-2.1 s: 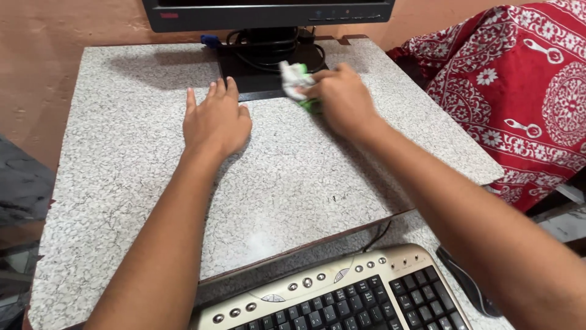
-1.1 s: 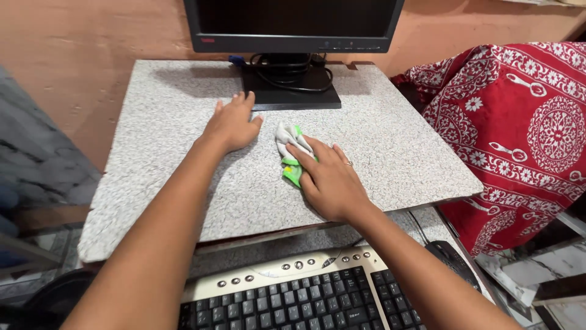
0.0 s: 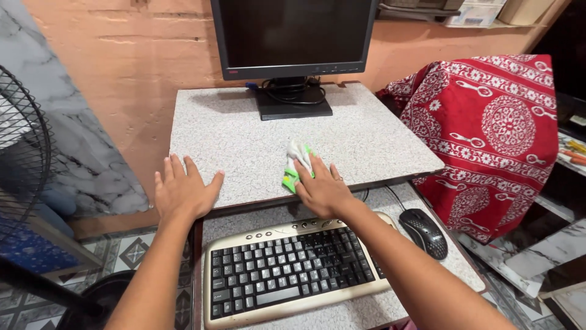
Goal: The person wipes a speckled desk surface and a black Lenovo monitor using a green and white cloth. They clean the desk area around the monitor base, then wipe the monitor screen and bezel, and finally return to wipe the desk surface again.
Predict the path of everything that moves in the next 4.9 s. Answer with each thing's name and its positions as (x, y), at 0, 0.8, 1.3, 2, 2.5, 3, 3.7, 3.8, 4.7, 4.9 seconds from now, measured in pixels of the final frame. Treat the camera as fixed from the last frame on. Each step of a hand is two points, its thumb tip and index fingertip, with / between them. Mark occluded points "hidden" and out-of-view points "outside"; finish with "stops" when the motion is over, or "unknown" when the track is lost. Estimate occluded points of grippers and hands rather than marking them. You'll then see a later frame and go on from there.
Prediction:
green and white cloth: (299, 167) (365, 151) (242, 169) (311, 158) (250, 183) (250, 183) (274, 179) (246, 172) (186, 172) (199, 171)
left hand: (221, 173)/(183, 155) (221, 173)/(184, 156) (219, 173)/(182, 155) (214, 173)/(179, 155) (218, 176)/(183, 157) (217, 176)/(183, 158) (281, 176)/(260, 152) (255, 172)/(230, 149) (194, 175)/(161, 165) (214, 175)/(177, 164)
right hand: (297, 183)/(297, 159) (354, 159)/(367, 141) (239, 185)/(243, 161) (304, 174)/(308, 170) (285, 164)/(288, 145) (336, 175)/(348, 153) (338, 173)/(350, 152) stops

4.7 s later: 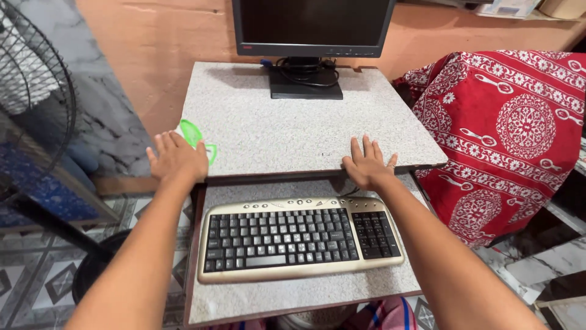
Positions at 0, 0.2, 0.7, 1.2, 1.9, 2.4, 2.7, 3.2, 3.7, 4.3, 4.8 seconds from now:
green and white cloth: (194, 139) (207, 140) (313, 152) (313, 152) (262, 154) (329, 134) (383, 134) (245, 158) (336, 155) (323, 148) (321, 136)
left hand: (202, 143)/(171, 130) (221, 144)/(186, 131) (268, 137)/(248, 115) (211, 149)/(194, 129) (214, 148)/(201, 128) (211, 148)/(200, 128) stops
right hand: (345, 158)/(355, 138) (346, 156)/(357, 137) (342, 154)/(354, 136) (345, 157)/(354, 137) (226, 157)/(240, 132) (316, 136)/(331, 121) (369, 142)/(393, 132) (229, 163)/(245, 140) (331, 159)/(347, 142) (314, 146)/(296, 146) (312, 134)/(314, 128)

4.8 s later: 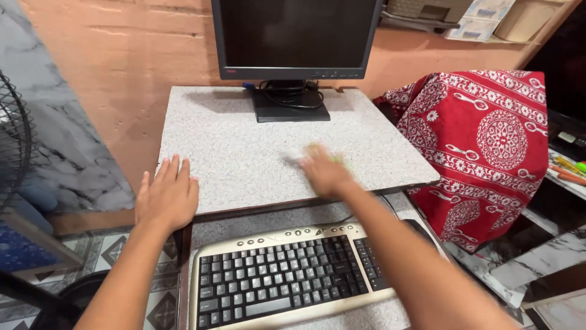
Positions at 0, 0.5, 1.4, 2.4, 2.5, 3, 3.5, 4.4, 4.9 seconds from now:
green and white cloth: (311, 159) (389, 168) (357, 155) (238, 177) (247, 172) (391, 171) (284, 171) (400, 164) (214, 166)
right hand: (303, 159)/(304, 152) (367, 169)/(383, 156) (336, 156)/(348, 142) (209, 190)/(218, 166) (229, 184)/(231, 163) (375, 170)/(384, 156) (259, 177)/(273, 159) (386, 159)/(400, 149) (200, 177)/(202, 157)

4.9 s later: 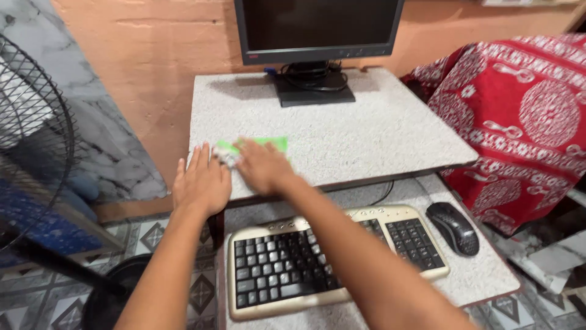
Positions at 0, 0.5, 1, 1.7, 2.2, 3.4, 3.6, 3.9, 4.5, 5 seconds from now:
green and white cloth: (247, 149) (434, 151) (261, 175) (398, 151) (266, 171) (318, 154) (337, 159) (265, 156) (346, 158) (334, 154)
left hand: (224, 166)/(212, 144) (225, 166)/(214, 145) (224, 171)/(215, 144) (227, 169)/(214, 146) (227, 170)/(215, 147) (325, 148)/(307, 129) (342, 158)/(327, 137) (268, 158)/(257, 134) (335, 139)/(333, 103) (309, 126)/(294, 101)
right hand: (234, 160)/(235, 141) (419, 150)/(429, 136) (240, 190)/(249, 158) (377, 148)/(393, 135) (289, 145)/(292, 116) (380, 151)/(393, 130) (382, 150)/(394, 129) (384, 151)/(396, 130) (387, 152)/(399, 132) (346, 147)/(346, 129)

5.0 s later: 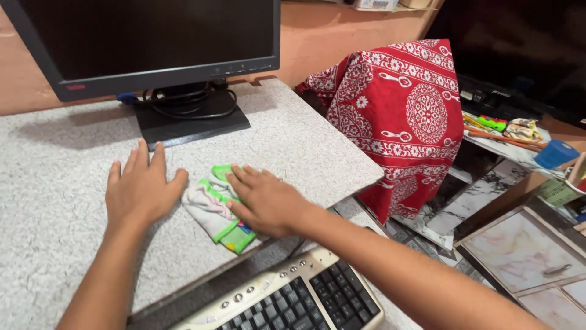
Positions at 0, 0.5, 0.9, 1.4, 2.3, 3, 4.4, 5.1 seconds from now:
green and white cloth: (220, 209) (229, 136) (164, 132) (226, 131) (249, 124) (179, 124) (200, 146) (178, 148)
left hand: (182, 174)/(154, 143) (182, 170)/(154, 145) (160, 176)/(129, 137) (177, 170)/(149, 145) (190, 166)/(150, 146) (180, 170)/(150, 144) (192, 168)/(152, 150) (171, 166)/(158, 153)
right hand: (231, 202)/(231, 174) (235, 130)/(258, 122) (139, 147)/(144, 129) (232, 139)/(221, 113) (245, 126)/(250, 137) (168, 126)/(192, 104) (211, 157)/(212, 149) (181, 168)/(180, 146)

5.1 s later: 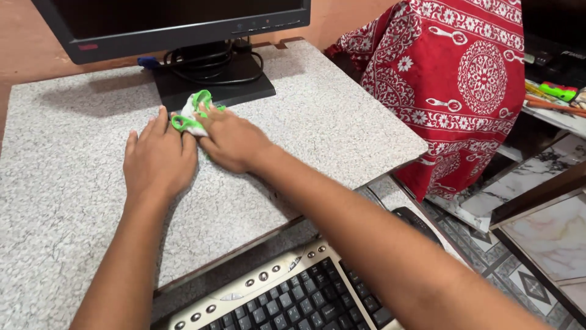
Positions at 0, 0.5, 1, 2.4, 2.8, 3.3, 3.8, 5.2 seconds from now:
green and white cloth: (196, 116) (360, 118) (179, 190) (177, 222) (177, 222) (170, 206) (121, 132) (136, 122)
left hand: (189, 135)/(175, 121) (186, 158)/(169, 127) (137, 232)/(109, 197) (134, 241)/(133, 202) (134, 241)/(124, 204) (218, 232)/(186, 197) (130, 163)/(117, 136) (134, 149)/(144, 133)
right hand: (200, 138)/(198, 113) (360, 130)/(366, 126) (179, 215)/(179, 182) (245, 182)/(220, 164) (322, 171)/(327, 138) (322, 172)/(326, 138) (306, 168)/(306, 137) (237, 144)/(250, 112)

